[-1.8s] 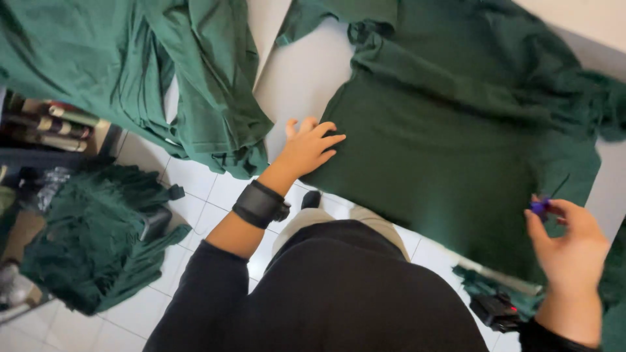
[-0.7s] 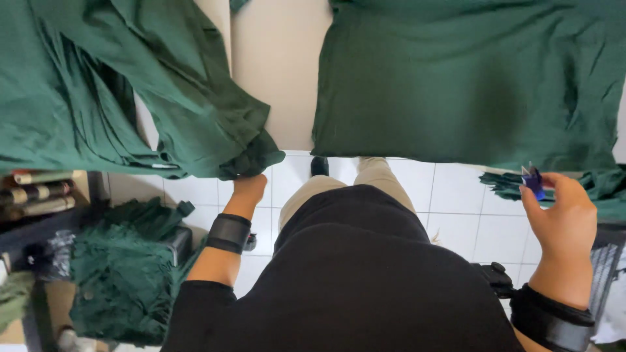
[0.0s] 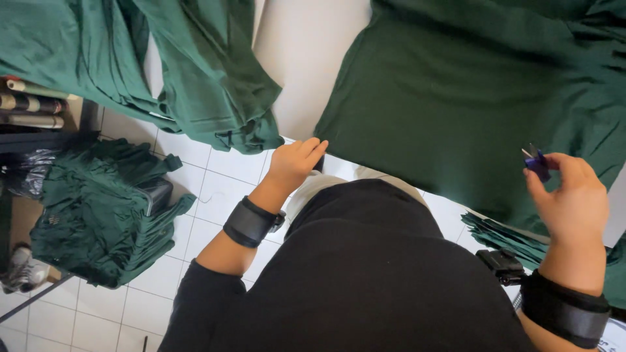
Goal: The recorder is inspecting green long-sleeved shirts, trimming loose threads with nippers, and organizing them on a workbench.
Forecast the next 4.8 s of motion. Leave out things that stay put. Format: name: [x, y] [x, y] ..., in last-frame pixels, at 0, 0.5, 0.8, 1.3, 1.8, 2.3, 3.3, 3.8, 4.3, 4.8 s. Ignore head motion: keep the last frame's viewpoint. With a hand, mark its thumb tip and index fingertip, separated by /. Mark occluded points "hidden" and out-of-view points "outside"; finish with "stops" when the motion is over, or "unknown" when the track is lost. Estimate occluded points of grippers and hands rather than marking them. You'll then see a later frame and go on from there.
green long-sleeved shirt: [489, 83] [489, 83] [489, 83] [489, 83] [489, 83] [489, 83] [489, 83] [489, 83] [509, 53] [519, 36]
blue thread nippers: [537, 164] [552, 172] [543, 176] [539, 194] [538, 185] [543, 190] [519, 185] [498, 216] [582, 213] outside
left hand: [315, 155]/[324, 143] [286, 168]/[293, 167] [283, 166]/[298, 164] [368, 107]/[386, 85] [421, 52]/[438, 51] [418, 58]/[421, 60] [308, 124]/[305, 115] [323, 89]/[315, 89] [322, 84]/[313, 84] [371, 91]/[370, 65]
right hand: [535, 173]/[552, 169] [548, 180]/[565, 178] [541, 187]/[559, 185] [527, 201]/[551, 192] [529, 199]/[547, 188] [534, 200]/[543, 192] [512, 195]/[531, 186] [490, 224]/[510, 217] [571, 222]/[596, 225] outside

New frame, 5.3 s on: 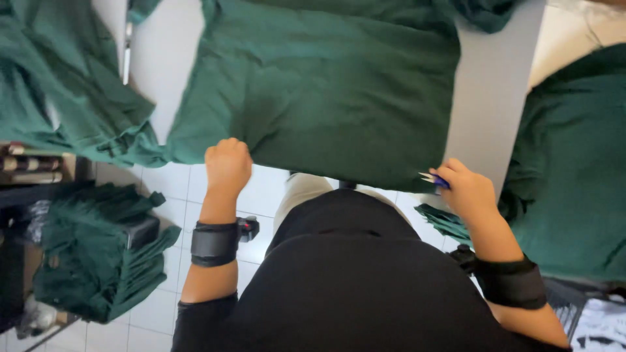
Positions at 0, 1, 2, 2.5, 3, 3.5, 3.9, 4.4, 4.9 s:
green long-sleeved shirt: [328, 83] [350, 88] [349, 103] [355, 107] [343, 116] [347, 116] [340, 101] [324, 102] [324, 102]
blue thread nippers: [437, 181] [467, 179] [452, 187] [452, 177] [424, 169] [472, 118] [473, 41] [401, 23] [390, 10]
left hand: [248, 154]/[244, 157] [252, 162]/[245, 134] [250, 156]/[250, 136] [302, 74]/[308, 78] [345, 49]/[356, 44] [355, 17]/[355, 21] outside outside outside
right hand: [440, 184]/[438, 176] [454, 179]/[457, 166] [447, 185]/[448, 167] [443, 178]/[449, 164] [424, 176]/[418, 160] [456, 119]/[465, 97] [457, 47]/[477, 36] [395, 34]/[412, 29] [386, 25]/[399, 20]

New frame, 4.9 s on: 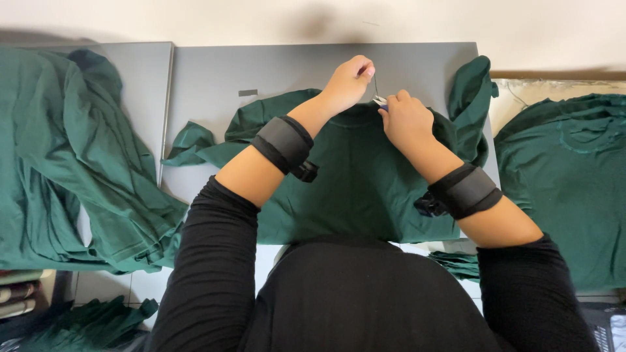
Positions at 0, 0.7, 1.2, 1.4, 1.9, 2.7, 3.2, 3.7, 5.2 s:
green long-sleeved shirt: [352, 176] [352, 176] [352, 176] [352, 176] [352, 176] [352, 176] [367, 182] [368, 181] [358, 182]
blue thread nippers: [382, 104] [381, 103] [384, 109] [408, 134] [462, 188] [438, 214] [437, 215] [439, 219] [392, 106]
left hand: [373, 70]/[371, 73] [369, 66]/[368, 69] [363, 60]/[362, 64] [317, 114]/[309, 121] [228, 289]/[225, 296] [289, 165]/[294, 162] [374, 109]/[378, 109] [376, 100]/[380, 103] [394, 82]/[393, 83]
right hand: [382, 113]/[391, 109] [378, 112]/[390, 109] [380, 115]/[393, 111] [403, 138]/[413, 132] [451, 188]/[461, 185] [428, 238]/[450, 191] [429, 240]/[447, 192] [429, 243]/[450, 196] [388, 110]/[400, 115]

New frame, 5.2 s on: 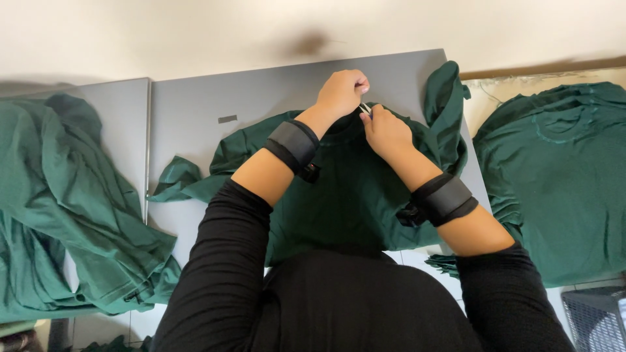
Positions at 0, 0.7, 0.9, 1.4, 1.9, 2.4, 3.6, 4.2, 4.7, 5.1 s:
green long-sleeved shirt: [342, 191] [342, 191] [342, 191] [342, 191] [336, 190] [328, 199] [325, 211] [325, 211] [328, 222] [328, 203]
blue thread nippers: [367, 110] [367, 111] [389, 127] [479, 183] [452, 190] [444, 200] [439, 200] [407, 92] [401, 76] [401, 76]
left hand: [364, 87]/[364, 88] [367, 86]/[366, 88] [353, 118]/[351, 121] [238, 311]/[234, 304] [225, 291]/[227, 290] [227, 216]/[217, 195] [240, 280]/[239, 243] [260, 286]/[247, 248] [258, 292]/[243, 255] [256, 280]/[242, 245]
right hand: [363, 116]/[376, 119] [362, 112]/[374, 115] [384, 128]/[394, 123] [465, 180]/[478, 178] [438, 195]/[463, 178] [431, 205]/[456, 189] [433, 204]/[449, 195] [408, 97]/[409, 89] [420, 112]/[413, 84] [543, 87]/[544, 77]

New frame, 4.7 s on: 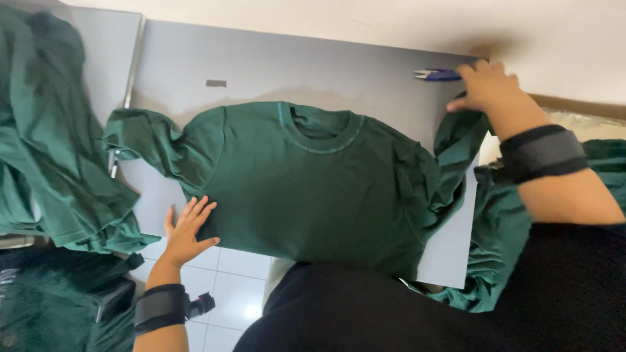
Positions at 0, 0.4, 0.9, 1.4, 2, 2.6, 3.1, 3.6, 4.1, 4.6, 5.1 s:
green long-sleeved shirt: [313, 196] [314, 179] [318, 168] [315, 167] [319, 185] [329, 186] [342, 178] [320, 116] [347, 104] [332, 128] [334, 115]
left hand: [218, 243]/[214, 205] [220, 231]/[216, 195] [227, 215]/[223, 177] [226, 216]/[222, 179] [231, 212]/[229, 176] [237, 219]/[229, 183] [221, 196]/[210, 191] [225, 79]/[215, 51] [247, 126]/[261, 91] [257, 87]/[257, 78] [245, 211]/[256, 195]
right hand: [452, 109]/[458, 71] [621, 124]/outside [602, 254]/[619, 250] [593, 190]/[589, 182] [526, 276]/[523, 268] [458, 211]/[466, 202] [443, 164]/[442, 161] outside [365, 204]/[368, 185] [344, 185]/[347, 169] [316, 229]/[314, 202]

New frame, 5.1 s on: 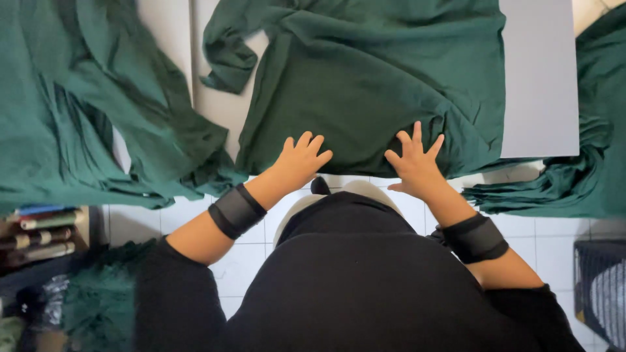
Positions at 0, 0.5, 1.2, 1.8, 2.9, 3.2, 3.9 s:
green long-sleeved shirt: [377, 73] [377, 78] [376, 98] [375, 104] [364, 95] [365, 102] [370, 101]
left hand: [314, 179]/[327, 158] [336, 176]/[335, 161] [322, 157]/[325, 152] [299, 156]/[305, 149] [264, 173]/[265, 172] [266, 192]/[268, 202] [233, 201]/[244, 206]
right hand: [390, 187]/[387, 159] [387, 183]/[387, 165] [396, 147]/[395, 149] [413, 125]/[412, 127] [403, 145]/[398, 148] [400, 142]/[395, 145] [397, 147]/[393, 138]

